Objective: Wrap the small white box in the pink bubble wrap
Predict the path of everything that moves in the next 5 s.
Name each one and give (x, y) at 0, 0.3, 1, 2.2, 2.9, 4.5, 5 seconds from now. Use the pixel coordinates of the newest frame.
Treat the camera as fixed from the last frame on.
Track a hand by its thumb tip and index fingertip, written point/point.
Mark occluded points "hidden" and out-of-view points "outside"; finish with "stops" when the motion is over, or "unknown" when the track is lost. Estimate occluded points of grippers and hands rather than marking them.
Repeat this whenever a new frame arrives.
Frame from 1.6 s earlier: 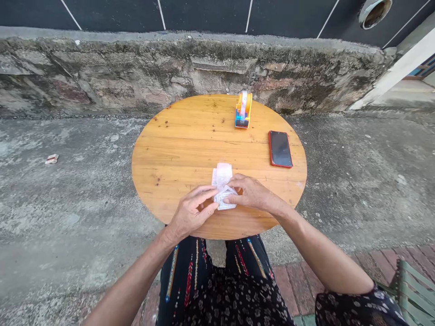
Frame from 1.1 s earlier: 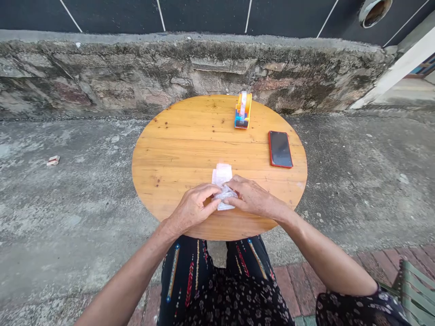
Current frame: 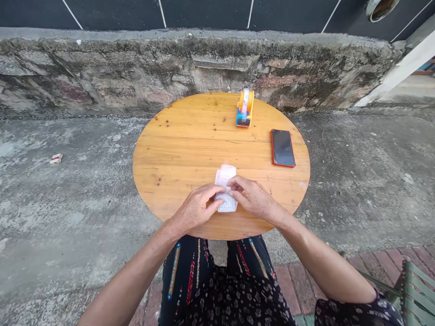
small white box: (226, 199) (226, 200) (227, 201) (227, 187) (226, 183) (223, 193) (224, 193)
left hand: (222, 200)/(228, 192) (226, 211)/(231, 194) (223, 210)/(231, 197) (228, 191)/(231, 187) (229, 175)/(230, 173) (223, 199)/(224, 194) (223, 199)/(225, 194)
right hand: (230, 191)/(226, 192) (229, 191)/(227, 197) (226, 180)/(220, 184) (233, 192)/(227, 182) (233, 175)/(230, 178) (227, 181)/(228, 186) (228, 178)/(227, 183)

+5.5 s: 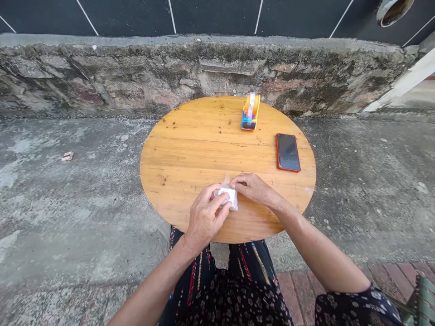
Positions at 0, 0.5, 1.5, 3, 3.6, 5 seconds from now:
right hand: (232, 185)/(231, 190) (233, 185)/(234, 193) (230, 185)/(226, 187) (229, 187)/(228, 190) (233, 189)/(228, 192) (235, 196)/(224, 197)

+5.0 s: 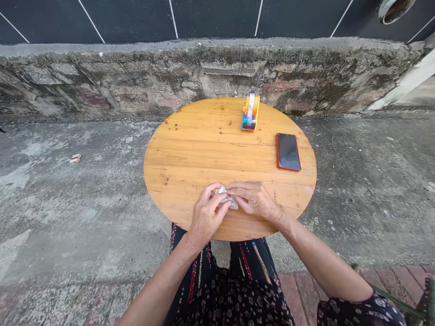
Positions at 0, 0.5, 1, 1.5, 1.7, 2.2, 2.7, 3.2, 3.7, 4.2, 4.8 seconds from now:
small white box: (227, 197) (226, 196) (226, 196) (227, 195) (226, 195) (227, 196) (226, 194) (228, 189) (228, 188) (228, 189) (232, 188)
pink bubble wrap: (228, 198) (227, 198) (227, 198) (228, 196) (227, 197) (227, 197) (226, 196) (228, 190) (228, 190) (228, 191) (232, 190)
left hand: (228, 201)/(228, 196) (228, 201)/(225, 190) (228, 200)/(228, 191) (228, 200)/(226, 193) (227, 200)/(224, 188) (226, 205)/(217, 186) (223, 204)/(215, 183) (224, 201)/(213, 179) (223, 198)/(220, 176) (222, 202)/(216, 176) (225, 199)/(221, 176)
right hand: (234, 195)/(224, 196) (233, 195)/(226, 199) (235, 193)/(227, 195) (254, 193)/(249, 193) (254, 192)/(250, 192) (238, 211)/(240, 180) (233, 205)/(232, 180) (233, 200)/(233, 173) (232, 201)/(230, 175) (235, 203)/(238, 173) (239, 197)/(238, 175)

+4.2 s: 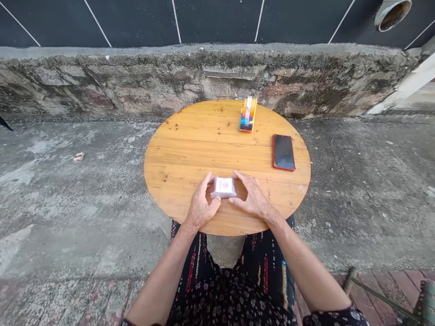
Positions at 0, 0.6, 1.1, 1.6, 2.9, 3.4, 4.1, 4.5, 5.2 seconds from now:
left hand: (218, 197)/(213, 173) (221, 195)/(218, 173) (221, 195)/(219, 173) (222, 196)/(219, 173) (221, 192)/(220, 176) (220, 186)/(221, 174) (218, 192)/(219, 174) (219, 192)/(221, 175) (215, 199)/(221, 178)

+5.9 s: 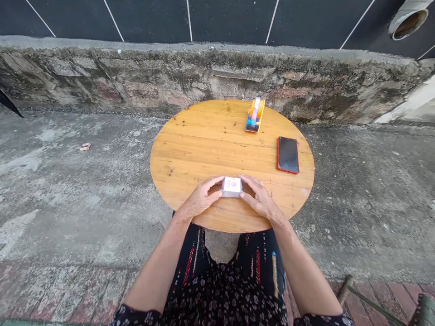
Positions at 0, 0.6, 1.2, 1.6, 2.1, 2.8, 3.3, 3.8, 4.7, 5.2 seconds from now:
left hand: (221, 192)/(227, 177) (219, 193)/(227, 179) (222, 192)/(226, 180) (221, 191)/(225, 191) (222, 192)/(224, 194) (219, 190)/(220, 192) (219, 194)/(225, 191) (220, 192)/(222, 194) stops

